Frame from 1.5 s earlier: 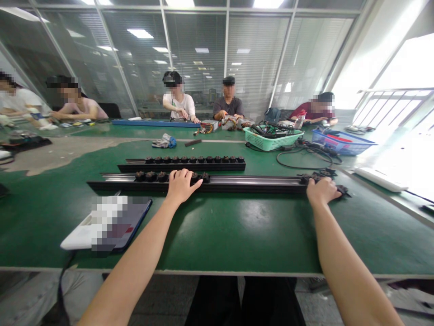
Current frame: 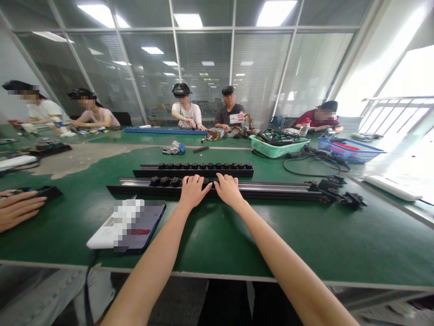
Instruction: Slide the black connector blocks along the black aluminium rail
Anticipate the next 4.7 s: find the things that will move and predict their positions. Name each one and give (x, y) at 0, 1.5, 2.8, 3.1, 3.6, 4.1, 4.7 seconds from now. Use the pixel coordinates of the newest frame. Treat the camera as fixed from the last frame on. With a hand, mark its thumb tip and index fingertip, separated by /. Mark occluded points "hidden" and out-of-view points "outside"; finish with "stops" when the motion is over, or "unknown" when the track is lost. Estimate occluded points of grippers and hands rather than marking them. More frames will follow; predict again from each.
right hand: (216, 182)/(217, 175) (216, 184)/(219, 181) (216, 184)/(221, 180) (217, 183)/(221, 181) (219, 184)/(221, 181) (222, 183)/(225, 181) (221, 184)/(225, 181)

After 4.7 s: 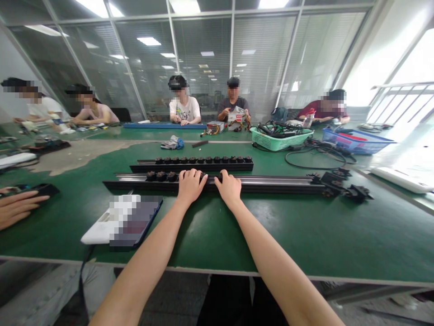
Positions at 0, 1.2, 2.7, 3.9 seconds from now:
right hand: (217, 178)/(221, 175) (221, 177)/(224, 177) (227, 175)/(228, 171) (228, 176)/(231, 168)

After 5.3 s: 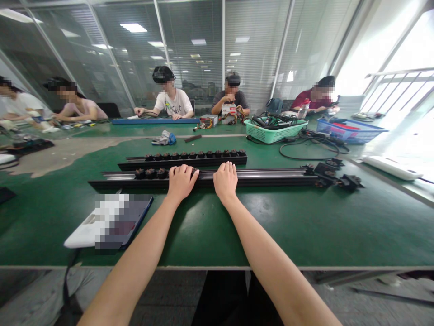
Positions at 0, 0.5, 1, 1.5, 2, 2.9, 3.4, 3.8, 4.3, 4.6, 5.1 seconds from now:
right hand: (220, 171)/(224, 163) (221, 171)/(222, 166) (222, 171)/(222, 166) (223, 171)/(223, 166) (225, 170)/(224, 170) (226, 174)/(225, 170) (228, 173)/(226, 171) (230, 173)/(227, 170) (230, 171)/(229, 170) (231, 171)/(229, 171) (228, 173)/(225, 171)

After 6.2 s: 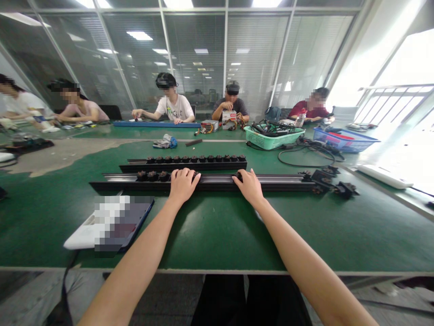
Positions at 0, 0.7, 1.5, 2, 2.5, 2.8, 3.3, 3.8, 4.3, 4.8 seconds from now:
left hand: (199, 175)/(196, 175) (200, 176)/(198, 174) (208, 177)/(204, 168) (212, 181)/(206, 166) (211, 181)/(209, 170) (212, 183)/(210, 171) (213, 182)/(209, 172) (216, 184)/(210, 172) stops
right hand: (234, 176)/(236, 175) (234, 177)/(236, 174) (237, 177)/(237, 176) (239, 178)/(239, 176) (236, 179)/(240, 177) (239, 179)/(241, 178) (240, 179)/(243, 179) (244, 179)/(246, 179) (244, 178)/(247, 179) (246, 179)/(244, 174)

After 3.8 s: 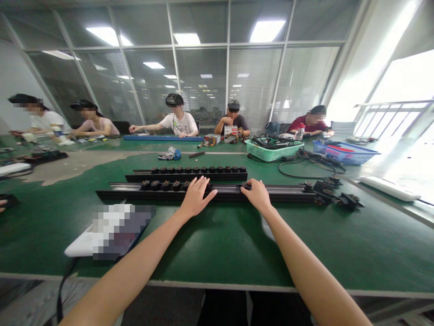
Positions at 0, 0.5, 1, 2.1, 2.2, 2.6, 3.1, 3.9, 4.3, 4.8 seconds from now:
black connector block: (247, 187) (248, 186) (248, 186) (251, 186) (251, 186) (251, 186) (253, 186) stops
right hand: (243, 187)/(245, 187) (244, 187)/(246, 187) (245, 187)/(244, 183) (251, 187)/(249, 182) (251, 187)/(249, 182) (248, 186)/(248, 184) (250, 184)/(249, 183) stops

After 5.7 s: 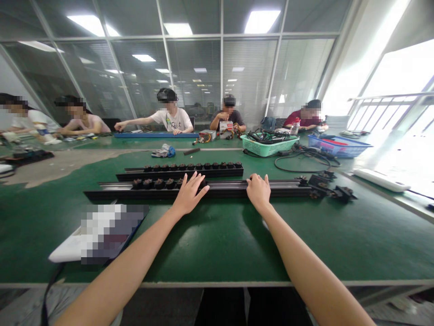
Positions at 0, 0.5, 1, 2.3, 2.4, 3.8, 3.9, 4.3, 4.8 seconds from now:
right hand: (250, 180)/(249, 181) (251, 180)/(250, 181) (251, 180)/(250, 181) (258, 181)/(256, 181) (259, 182)/(257, 181) (264, 183)/(262, 181) (265, 183)/(263, 181) (267, 184)/(265, 179) (269, 183)/(268, 179)

